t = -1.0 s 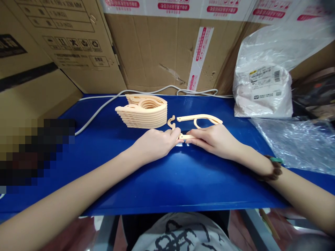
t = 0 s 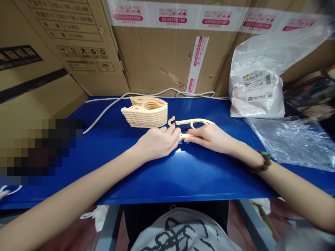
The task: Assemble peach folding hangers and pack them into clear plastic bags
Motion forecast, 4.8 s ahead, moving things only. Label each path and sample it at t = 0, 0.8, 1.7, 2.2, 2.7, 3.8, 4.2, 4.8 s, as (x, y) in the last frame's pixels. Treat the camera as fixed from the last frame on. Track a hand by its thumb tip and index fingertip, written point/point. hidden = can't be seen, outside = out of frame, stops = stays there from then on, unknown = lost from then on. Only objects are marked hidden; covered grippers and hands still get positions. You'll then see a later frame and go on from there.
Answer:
peach folding hanger: (199, 128) (199, 126) (194, 124) (194, 125) (208, 129) (206, 129) stops
peach hanger hook piece: (173, 125) (173, 123) (172, 124) (172, 122) (172, 124) (176, 128) (178, 130) (178, 130)
left hand: (179, 137)/(174, 133) (178, 137)/(174, 137) (176, 134)/(171, 135) (177, 133)/(173, 132) (179, 148)/(178, 149) (184, 147)/(181, 145) (181, 139)/(179, 139) (180, 138)/(183, 138)
right hand: (184, 139)/(191, 143) (184, 139)/(186, 142) (185, 137)/(187, 136) (198, 120)/(195, 123) (202, 121)/(198, 121) (202, 122)/(198, 122) stops

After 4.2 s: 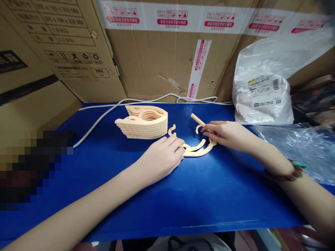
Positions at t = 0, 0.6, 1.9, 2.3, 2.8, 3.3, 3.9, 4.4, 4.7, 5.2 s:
peach folding hanger: (210, 142) (211, 142) (213, 144) (216, 150) (201, 159) (189, 166) (192, 181) (180, 159) (178, 156) (177, 155)
peach hanger hook piece: (181, 143) (180, 143) (175, 137) (174, 135) (173, 135) (173, 134) (172, 137) (217, 142) (217, 140) (213, 143)
left hand: (184, 154)/(181, 152) (183, 153)/(186, 151) (183, 156)/(189, 154) (180, 151)/(182, 153) (185, 156)/(185, 155) (187, 157)/(182, 153) (191, 171)/(194, 170) (176, 148)/(178, 150) (174, 145)/(175, 146) (171, 145)/(173, 147)
right hand: (205, 134)/(201, 133) (205, 134)/(201, 134) (208, 136)/(213, 139) (209, 148)/(217, 149) (205, 165)/(212, 165) (196, 183)/(198, 174) (185, 152)/(171, 146) (203, 130)/(201, 130) (206, 131)/(215, 132) (203, 140)/(207, 141)

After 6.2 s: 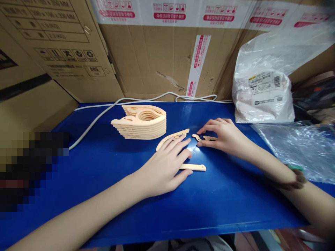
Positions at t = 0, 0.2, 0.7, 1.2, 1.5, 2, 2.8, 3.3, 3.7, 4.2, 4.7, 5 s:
peach folding hanger: (175, 150) (175, 149) (176, 143) stops
left hand: (192, 172)/(190, 161) (190, 166)/(187, 161) (190, 158)/(186, 153) (186, 153)/(184, 154) (186, 152)/(184, 154) (186, 152)/(188, 150) stops
right hand: (197, 143)/(198, 136) (198, 140)/(198, 140) (202, 132)/(202, 134) (201, 141)/(211, 149) (203, 143)/(214, 153) (199, 146)/(206, 154) (202, 145)/(199, 149) (202, 146)/(207, 150) (198, 143)/(208, 149) (195, 144)/(208, 155) (197, 145)/(199, 154) (196, 145)/(210, 151)

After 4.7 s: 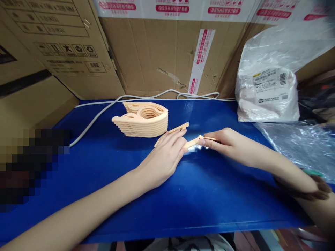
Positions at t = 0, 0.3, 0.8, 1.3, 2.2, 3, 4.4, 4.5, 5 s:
peach folding hanger: (177, 139) (177, 139) (177, 140) (177, 140) (179, 142) (180, 143) (185, 150) (185, 150) (188, 152)
peach hanger hook piece: (209, 138) (209, 139) (207, 139) (207, 141) (211, 144) (212, 147) (213, 145) (213, 144) (208, 146)
left hand: (187, 149)/(189, 148) (187, 148)/(189, 148) (187, 148)/(191, 146) (186, 149)/(189, 149) (188, 151)/(190, 150) (189, 154)/(188, 154) (187, 154)/(190, 148) (186, 155)/(189, 148) (185, 155)/(188, 141)
right hand: (199, 143)/(201, 153) (198, 143)/(212, 149) (198, 143)/(209, 151) (198, 143)/(210, 150) (202, 146)/(216, 150) (202, 151)/(221, 153) (214, 162)/(209, 160) (215, 162)/(209, 160) (217, 159)/(211, 162)

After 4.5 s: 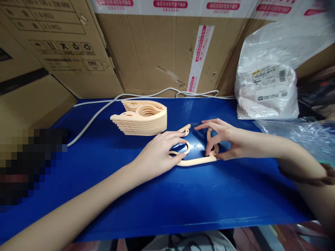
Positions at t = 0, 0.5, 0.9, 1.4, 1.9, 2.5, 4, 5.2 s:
peach folding hanger: (185, 149) (188, 150) (187, 151) (185, 157) (184, 155) (186, 149) (183, 147) (187, 146)
peach hanger hook piece: (213, 142) (207, 143) (207, 144) (202, 158) (206, 165) hidden (194, 143) (196, 139)
left hand: (186, 153)/(188, 146) (184, 153)/(187, 139) (183, 152)/(186, 135) (182, 150)/(181, 138) (183, 148)/(181, 138) (184, 148)/(180, 138) (169, 144)/(179, 139) (174, 143)/(186, 136)
right hand: (214, 159)/(208, 157) (216, 156)/(211, 160) (219, 152)/(207, 157) (201, 180)/(206, 162) (208, 170)/(207, 174) (206, 154)/(201, 158) (195, 153)/(203, 156) (194, 147)/(196, 145)

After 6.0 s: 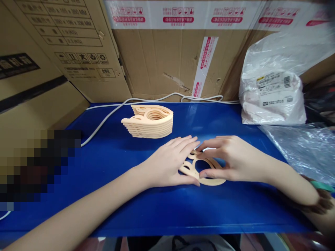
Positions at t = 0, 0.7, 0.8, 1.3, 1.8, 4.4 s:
peach folding hanger: (203, 169) (198, 163) (191, 148) (152, 106) (150, 111) (148, 110)
left hand: (199, 186)/(199, 144) (193, 185)/(196, 152) (185, 168)/(190, 138) (152, 118)/(156, 100) (150, 124)/(153, 105) (191, 156)/(207, 142)
right hand: (200, 176)/(203, 166) (209, 137)/(208, 140) (208, 139)/(205, 139) (201, 144)/(196, 139) (201, 144)/(196, 139) (242, 176)/(225, 164)

